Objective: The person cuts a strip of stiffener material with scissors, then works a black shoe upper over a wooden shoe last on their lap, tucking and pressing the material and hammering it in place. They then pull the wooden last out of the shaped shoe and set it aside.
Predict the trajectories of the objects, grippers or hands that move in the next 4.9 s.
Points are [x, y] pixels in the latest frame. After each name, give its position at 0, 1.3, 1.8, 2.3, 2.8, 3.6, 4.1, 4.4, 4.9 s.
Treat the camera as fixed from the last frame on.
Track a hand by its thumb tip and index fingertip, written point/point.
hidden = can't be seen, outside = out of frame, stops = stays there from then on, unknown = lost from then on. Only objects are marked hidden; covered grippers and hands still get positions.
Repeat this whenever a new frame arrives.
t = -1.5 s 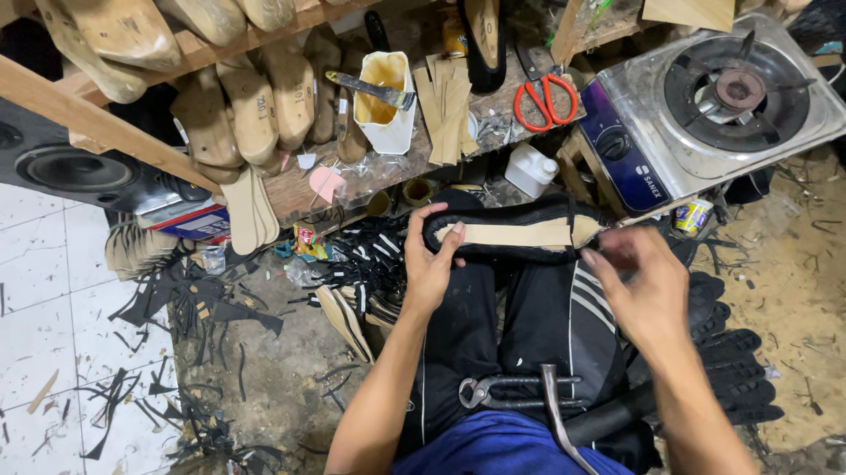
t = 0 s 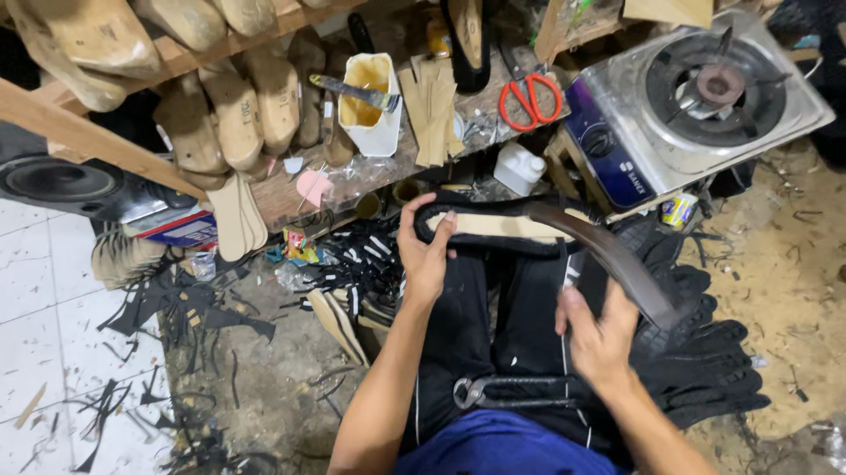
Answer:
black shoe on a wooden last: [509, 226] [510, 224] [511, 226] [516, 232] [538, 205] [441, 48] [431, 47] [425, 44] [425, 44]
cobbler's hammer with black handle: [601, 261] [593, 248] [629, 332] [564, 361] [542, 385] stops
left hand: [453, 216]/[436, 197] [420, 206]/[435, 197] [418, 213]/[439, 201] [468, 226]/[462, 196] [524, 262]/[505, 207] [477, 240]/[488, 228] [477, 244]/[489, 232] [471, 244]/[484, 231] [486, 239]/[498, 227]
right hand: [568, 288]/[567, 276] [575, 283]/[576, 271] [557, 336]/[538, 290] [569, 370]/[576, 346] [578, 324]/[603, 273] [432, 48]/[461, 4] [421, 58]/[444, 26] [491, 125]/[481, 114] [546, 264]/[538, 254]

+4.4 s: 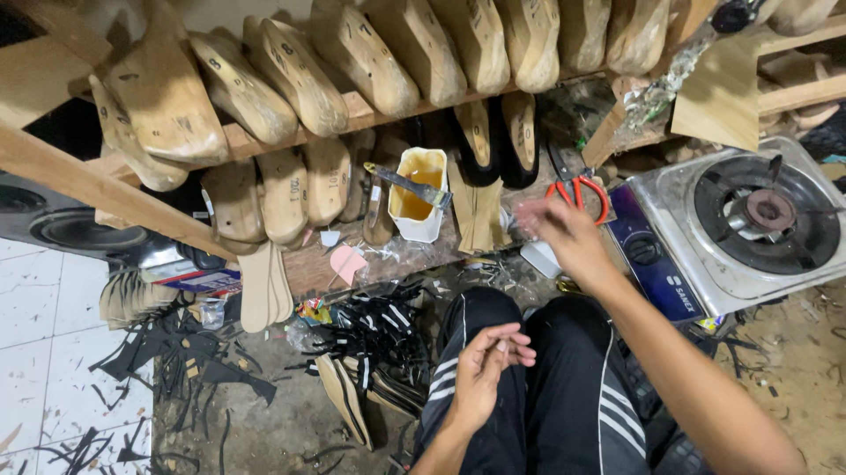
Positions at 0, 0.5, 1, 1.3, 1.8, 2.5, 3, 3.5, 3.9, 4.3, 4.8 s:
left hand: [503, 340]/[517, 327] [519, 337]/[532, 325] [505, 336]/[519, 322] [485, 344]/[489, 319] [494, 358]/[487, 315] [502, 355]/[494, 309] [499, 347]/[488, 308] [344, 236]/[336, 217] [448, 178]/[435, 119] [506, 116]/[487, 49] [498, 208]/[496, 171]
right hand: [534, 222]/[524, 209] [582, 373]/[574, 360] [578, 373]/[568, 359] [567, 371]/[558, 357] [636, 376]/[628, 355] [631, 395]/[621, 362] [538, 390]/[532, 346] [542, 373]/[537, 338] [527, 371]/[524, 338] [527, 373]/[524, 342] [531, 368]/[530, 337]

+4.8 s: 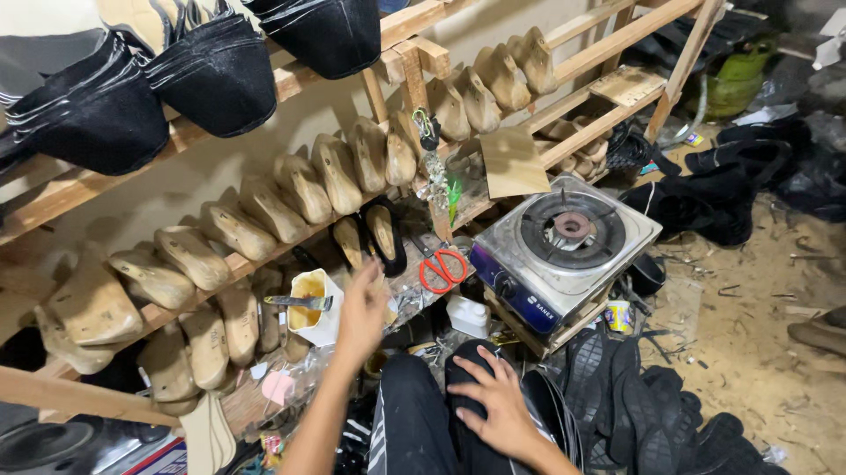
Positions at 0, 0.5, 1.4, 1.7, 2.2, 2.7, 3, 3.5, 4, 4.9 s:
bare wooden shoe last: [534, 59] [534, 59] [566, 195] [490, 348] [450, 402] [447, 401] [460, 393] [473, 389] [513, 398] [471, 404]
left hand: [384, 293]/[373, 267] [446, 423]/[434, 388] [433, 409]/[423, 386] [394, 392]/[390, 374] [392, 412]/[393, 394] outside outside outside outside outside
right hand: [460, 416]/[449, 388] [517, 100]/[541, 71] [594, 243]/[569, 224] [536, 369]/[532, 339] [484, 411]/[467, 371] [490, 407]/[476, 366] [503, 403]/[489, 359] [517, 398]/[498, 356] [556, 405]/[530, 362] [453, 466]/[440, 416]

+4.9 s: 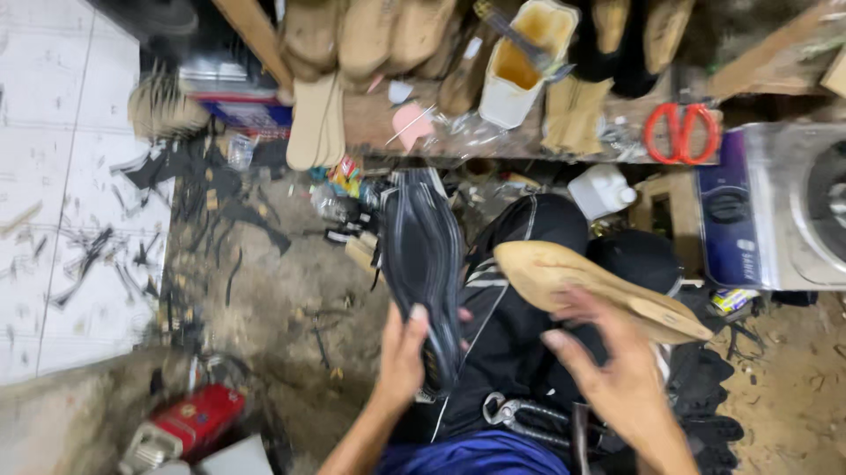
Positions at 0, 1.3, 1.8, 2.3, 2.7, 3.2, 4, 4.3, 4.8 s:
bare wooden shoe last: [588, 290] [588, 290] [566, 299] [580, 296] [578, 302] [589, 232] [589, 225] [669, 229] [621, 261]
black insole with beige underside: [423, 274] [498, 263] [492, 252] [557, 214] [563, 208] hidden hidden [646, 256] [629, 271]
black insole with beige underside: hidden [785, 186] [796, 206] stops
left hand: [419, 307]/[436, 292] [508, 278]/[523, 248] [455, 239]/[486, 201] [536, 261]/[559, 229] [591, 291]/[582, 243] [569, 169]/[629, 179] [570, 161]/[639, 181] [636, 275]/[700, 231] [655, 289]/[673, 250]
right hand: [552, 339]/[571, 291] [793, 215]/[828, 198] [586, 344]/[595, 288] [580, 371]/[603, 328] [570, 369]/[605, 322] [580, 362]/[608, 312] [582, 343]/[615, 298] [675, 353]/[750, 332] [622, 300]/[649, 276]

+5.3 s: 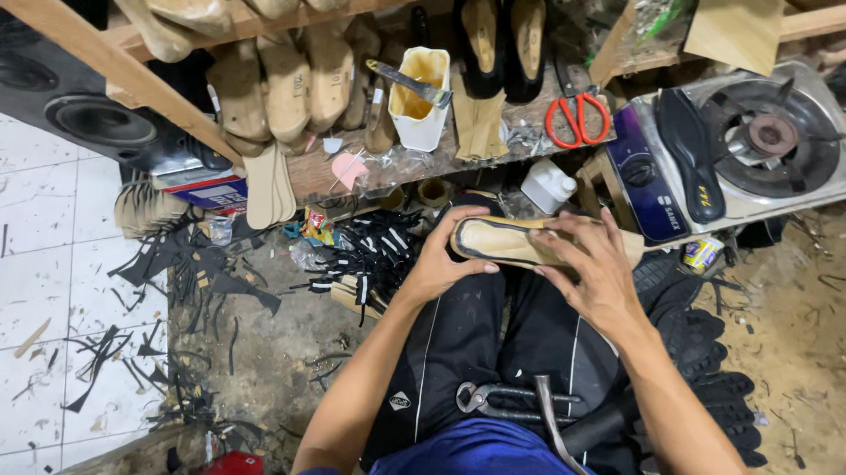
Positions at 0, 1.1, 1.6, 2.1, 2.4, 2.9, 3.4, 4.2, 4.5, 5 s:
black insole with beige underside: [535, 244] [541, 247] [537, 250] [532, 252] [529, 246] [526, 246] [521, 253] [549, 252] stops
left hand: [494, 267]/[484, 208] [489, 264]/[486, 221] [482, 265]/[479, 224] [474, 267]/[471, 226] [471, 261]/[465, 220] [462, 263]/[458, 220] [440, 262]/[438, 219] [490, 262]/[485, 218] stops
right hand: [543, 272]/[538, 236] [542, 278]/[530, 240] [588, 259]/[613, 216] [616, 260]/[619, 260] [614, 251]/[617, 246] [614, 251]/[636, 241] [610, 261]/[625, 253] [636, 254]/[638, 250] [640, 253]/[641, 250] [651, 253]/[647, 248]

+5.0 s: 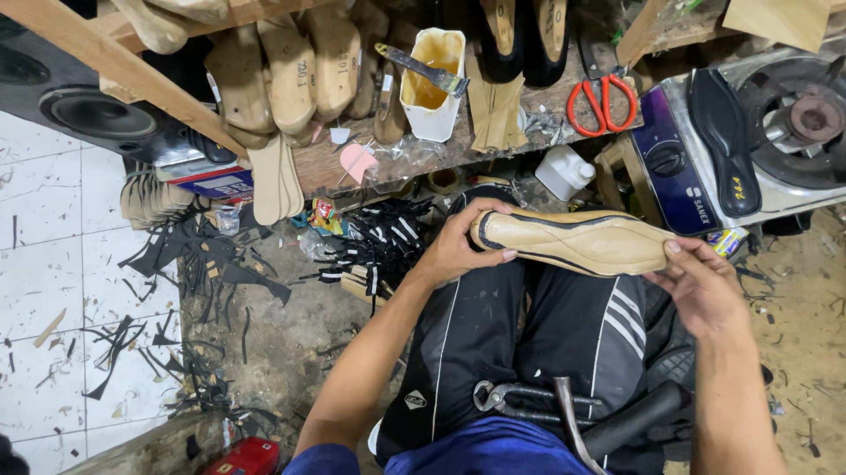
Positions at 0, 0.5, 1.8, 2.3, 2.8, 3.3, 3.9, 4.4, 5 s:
cobbler's hammer with black handle: [584, 435] [584, 435] [584, 435] [584, 435] [584, 435] [584, 435] [584, 429] [615, 297] [578, 243]
bare wooden shoe last: [571, 239] [579, 242] [519, 235] [613, 235] [612, 236] [602, 237] [572, 234] [584, 234] [554, 235]
black insole with beige underside: [575, 245] [583, 249] [524, 241] [623, 240] [622, 242] [614, 243] [576, 240] [588, 239] [632, 242]
right hand: [675, 246]/[671, 241] [623, 133]/[618, 123] [532, 235]/[520, 220] [519, 231]/[514, 214] [504, 222]/[504, 210] [514, 251]/[495, 220] [642, 435]/[609, 378] [591, 332]/[603, 329] [552, 272]/[555, 247]

